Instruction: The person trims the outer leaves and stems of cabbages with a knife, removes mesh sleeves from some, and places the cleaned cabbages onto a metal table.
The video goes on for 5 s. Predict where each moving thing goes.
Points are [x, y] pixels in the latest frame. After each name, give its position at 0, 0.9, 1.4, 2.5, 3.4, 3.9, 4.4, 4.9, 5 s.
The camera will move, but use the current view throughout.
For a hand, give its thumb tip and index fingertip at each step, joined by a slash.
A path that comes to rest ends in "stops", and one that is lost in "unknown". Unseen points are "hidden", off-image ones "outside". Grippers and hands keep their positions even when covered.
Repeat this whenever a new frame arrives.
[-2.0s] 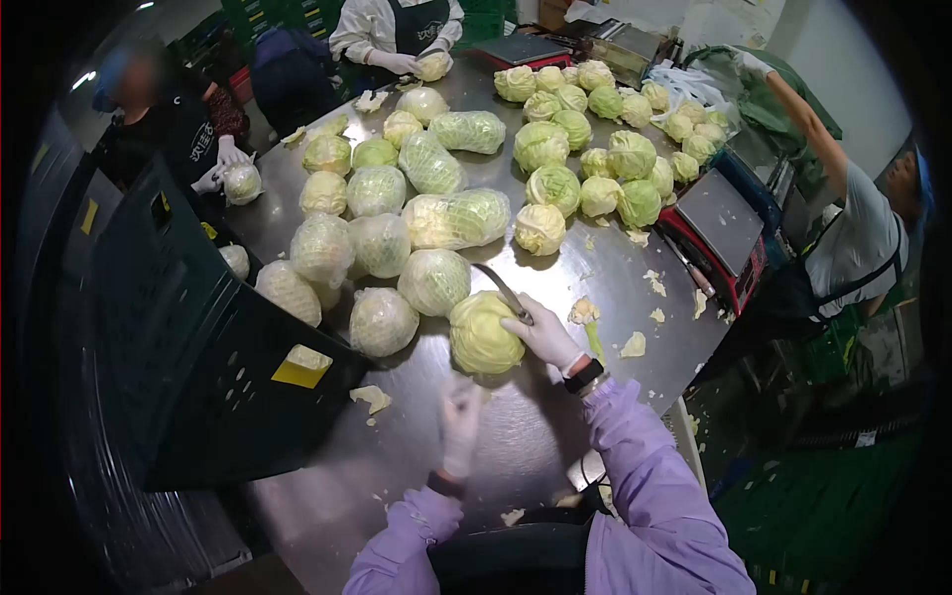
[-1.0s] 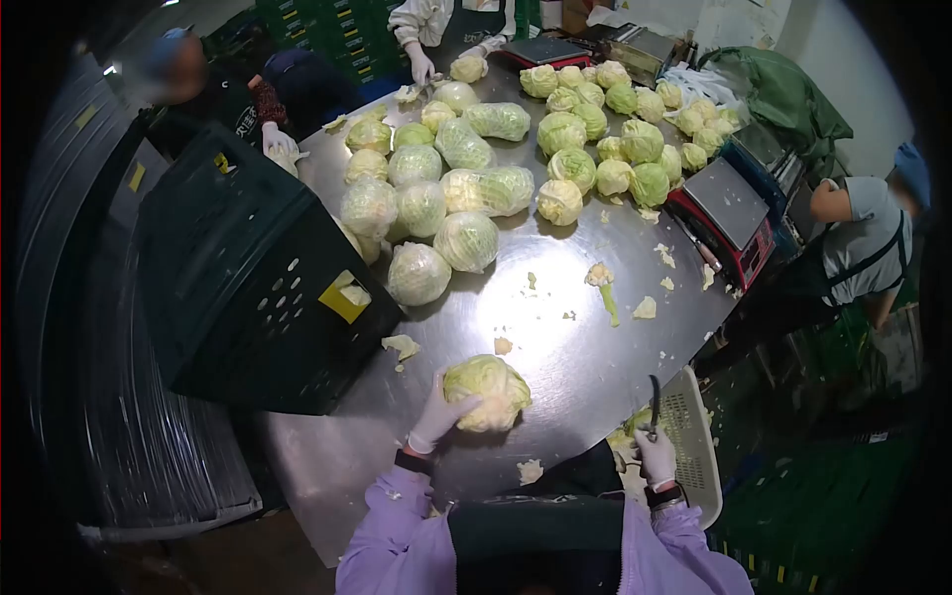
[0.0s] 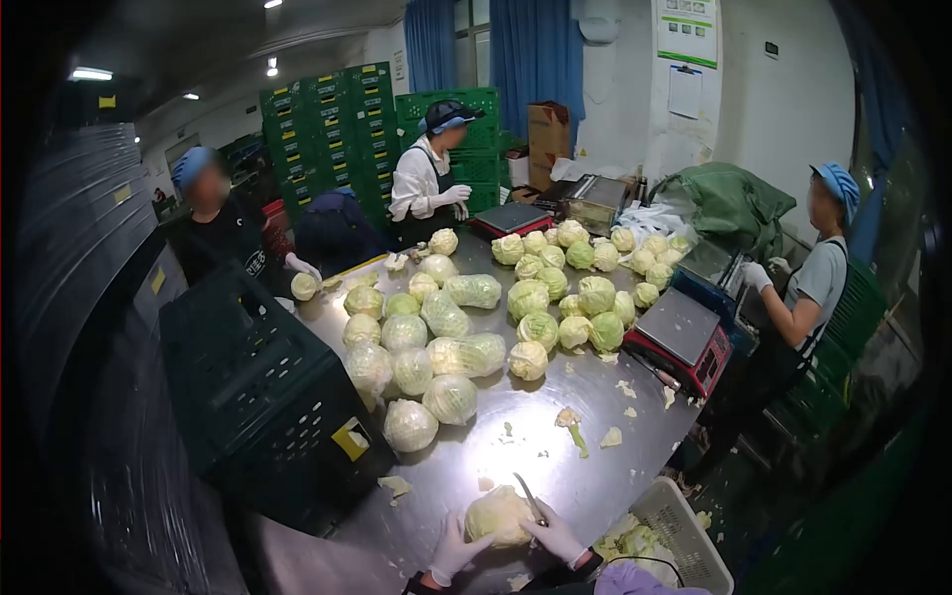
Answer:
pale green cabbage: [500, 516] [488, 531] [497, 527] [481, 541] [494, 490] [533, 496] [529, 517] [502, 542] [514, 536]
curved knife: [534, 504] [551, 505] [513, 525] [543, 489] [548, 502] [564, 483] [571, 499] [532, 513] [545, 511]
round cabbage slice: hidden hidden hidden [528, 510] [577, 482] stops
left hand: [492, 539]/[460, 512] [498, 541]/[457, 511] [514, 540]/[467, 507] [467, 554]/[441, 528] [486, 522]/[468, 496] [502, 489]/[496, 474] [506, 521]/[501, 503] [507, 564]/[469, 530] [527, 557]/[499, 511]
right hand: [521, 522]/[535, 502] [541, 524]/[535, 514] [519, 532]/[525, 508] [547, 497]/[544, 508] [532, 522]/[539, 500] [549, 505]/[561, 476] [556, 517]/[559, 504] [527, 530]/[522, 519] [542, 527]/[541, 512]

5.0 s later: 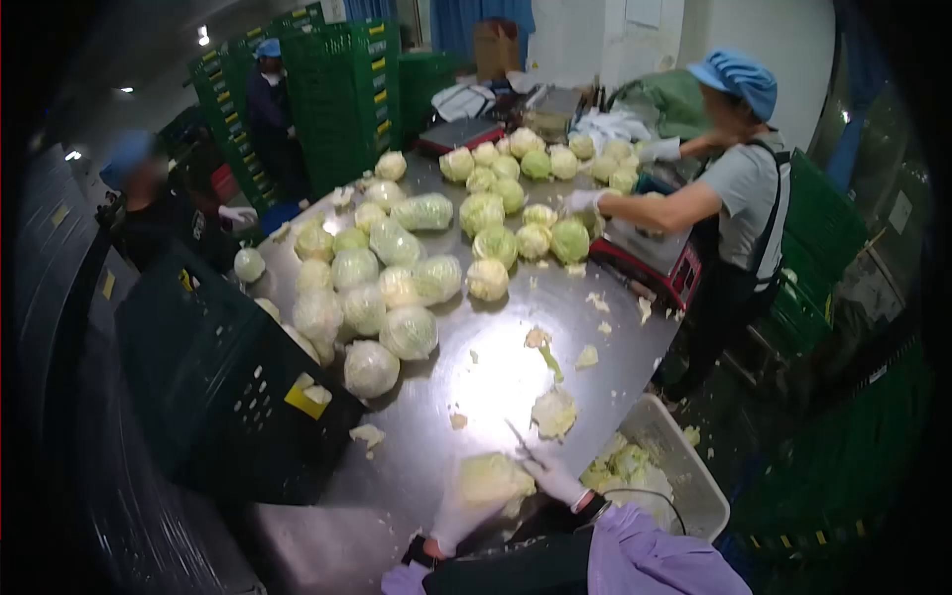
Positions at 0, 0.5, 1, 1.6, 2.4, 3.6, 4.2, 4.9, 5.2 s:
pale green cabbage: [492, 479] [490, 470] [497, 466] [500, 465] [491, 480] [477, 487] [468, 487] [413, 472] [412, 470]
curved knife: [524, 446] [502, 463] [509, 460] [528, 445] hidden hidden [482, 455] [489, 467] [496, 464]
large cabbage leaf: hidden hidden hidden hidden hidden [516, 510] [507, 512] [460, 494] [574, 471]
left hand: [508, 502]/[470, 456] [501, 484]/[457, 450] [512, 480]/[471, 449] [500, 472]/[466, 442] [499, 497]/[464, 457] [480, 517]/[450, 467] [484, 520]/[443, 467] [382, 468]/[396, 456] [438, 482]/[420, 460]
right hand: [523, 465]/[519, 447] [519, 478]/[524, 454] [519, 474]/[525, 454] [528, 452]/[537, 449] [506, 471]/[509, 447] [485, 469]/[489, 448] [484, 480]/[486, 463] [484, 497]/[481, 475] [594, 463]/[593, 445]

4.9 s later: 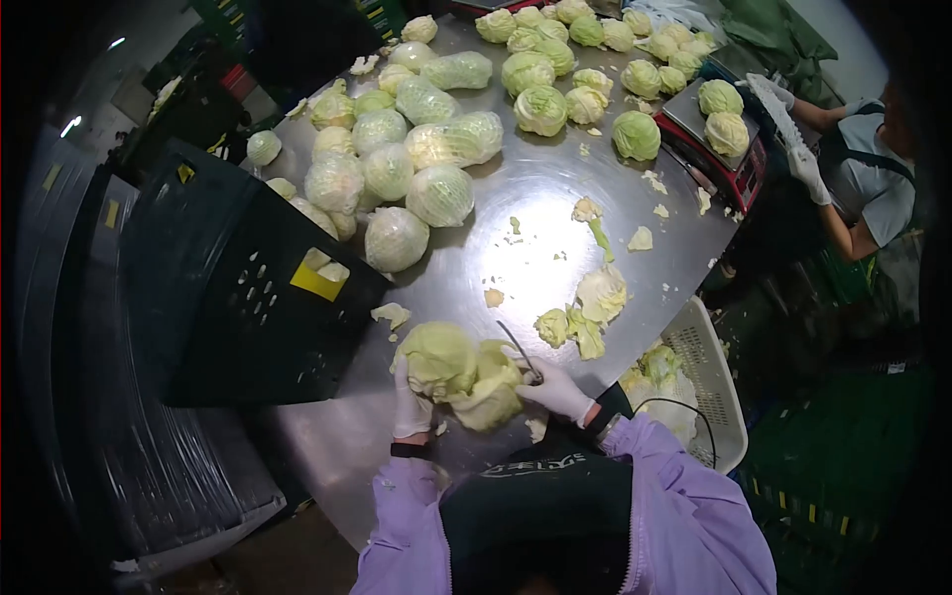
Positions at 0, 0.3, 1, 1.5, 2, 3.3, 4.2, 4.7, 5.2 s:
pale green cabbage: [439, 361] [438, 358] [496, 359] [513, 360] [535, 334] [499, 381] [491, 387] [474, 395] [472, 387]
curved knife: [524, 357] [533, 355] [562, 350] [560, 337] [539, 332] [517, 318] [538, 343] [521, 334] [474, 394]
large cabbage leaf: [489, 387] [616, 372] hidden hidden hidden hidden hidden hidden hidden
left hand: [403, 358]/[421, 341] [466, 373]/[447, 345] [445, 362]/[479, 344] [526, 401]/[471, 337] [551, 362]/[511, 315] [519, 431]/[469, 356] [497, 428]/[467, 358] [493, 434]/[448, 369] [482, 429]/[446, 354]
right hand: [516, 393]/[514, 366] [638, 367]/[639, 345] [539, 381]/[544, 377] [546, 370]/[550, 360] [551, 351]/[564, 315] [513, 347]/[522, 342] [553, 374]/[553, 359] [518, 362]/[526, 343] [498, 412]/[489, 362]

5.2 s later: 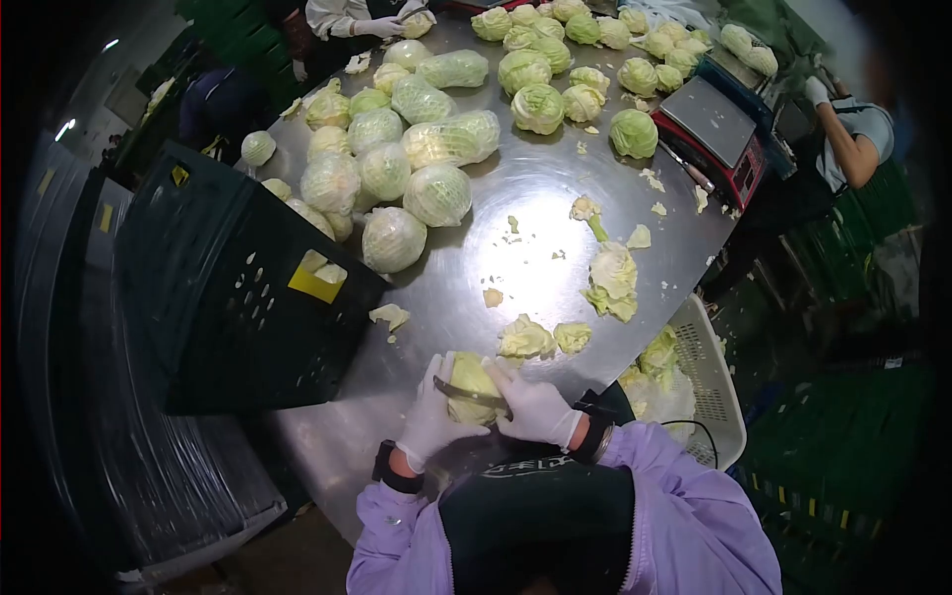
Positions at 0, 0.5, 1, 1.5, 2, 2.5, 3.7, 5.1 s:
pale green cabbage: [473, 388] [444, 388] [419, 397] [469, 393] [498, 400] [498, 386] [541, 348] [541, 349]
curved knife: [476, 396] [460, 378] [624, 330] [528, 351] [540, 344] [554, 347] [555, 330] [553, 322]
left hand: [484, 431]/[446, 356] [463, 413]/[408, 369] [378, 390]/[412, 363] [404, 366]/[464, 355] [441, 374]/[493, 367] [522, 411]/[474, 356] [559, 344]/[518, 320] [562, 331]/[515, 319]
right hand: [500, 412]/[491, 363] [461, 412]/[463, 355] [619, 348]/[623, 323] [511, 410]/[514, 342] [527, 393]/[530, 356] [541, 358]/[534, 352] [574, 364]/[576, 357] [579, 344]/[578, 335]

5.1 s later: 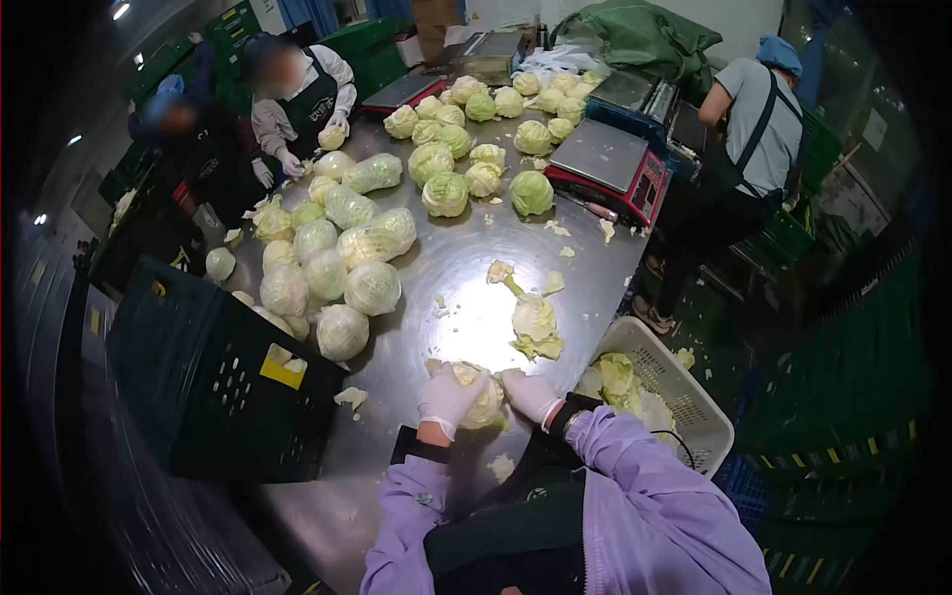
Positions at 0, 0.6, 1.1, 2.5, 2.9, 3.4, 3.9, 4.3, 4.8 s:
pale green cabbage: [474, 396] [460, 405] [458, 400] [437, 424] [440, 424] [450, 421] [450, 419] [442, 422] [429, 419]
curved knife: [483, 372] [476, 384] [458, 378] [488, 374] [436, 413] [447, 393] [479, 376] [448, 393] [442, 392]
left hand: [486, 375]/[449, 376] [465, 415]/[428, 383] [468, 412]/[433, 383] [451, 439]/[401, 411] [462, 445]/[426, 406] [471, 444]/[428, 404] [460, 448]/[434, 401] [460, 446]/[427, 406] [438, 441]/[407, 397]
right hand: [511, 386]/[509, 378] [488, 395]/[483, 383] [473, 387]/[468, 373] [492, 390]/[488, 359] [450, 420]/[445, 394] [457, 422]/[464, 397] [486, 398]/[480, 396] [450, 402]/[454, 389] [448, 423]/[447, 392]

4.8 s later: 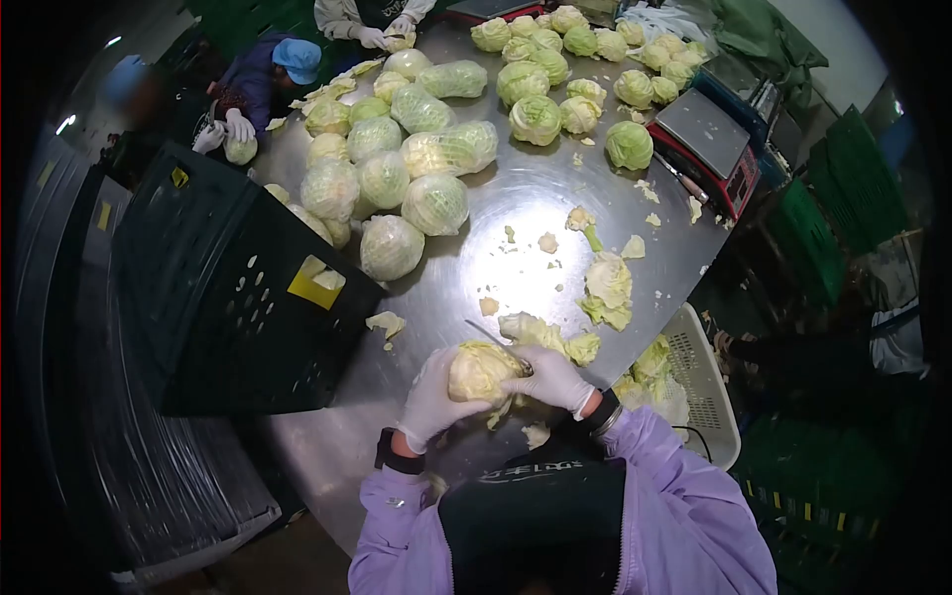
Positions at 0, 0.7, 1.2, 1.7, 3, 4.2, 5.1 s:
pale green cabbage: [482, 375] [498, 361] [463, 386] [471, 378] [477, 415] [497, 401] [644, 211]
curved knife: [503, 347] [523, 346] [535, 310] [506, 361] [532, 352] [628, 295] [648, 273]
left hand: [488, 402]/[462, 345] [521, 385]/[475, 342] [479, 418]/[444, 366] [486, 408]/[439, 359] [434, 377]/[487, 366] [441, 378]/[491, 360] [436, 352]/[418, 333]
right hand: [503, 383]/[508, 347] [527, 359]/[527, 348] [524, 326]/[531, 321] [504, 379]/[510, 363] [520, 396]/[525, 345] [607, 329]/[614, 313] [672, 220]/[646, 224]

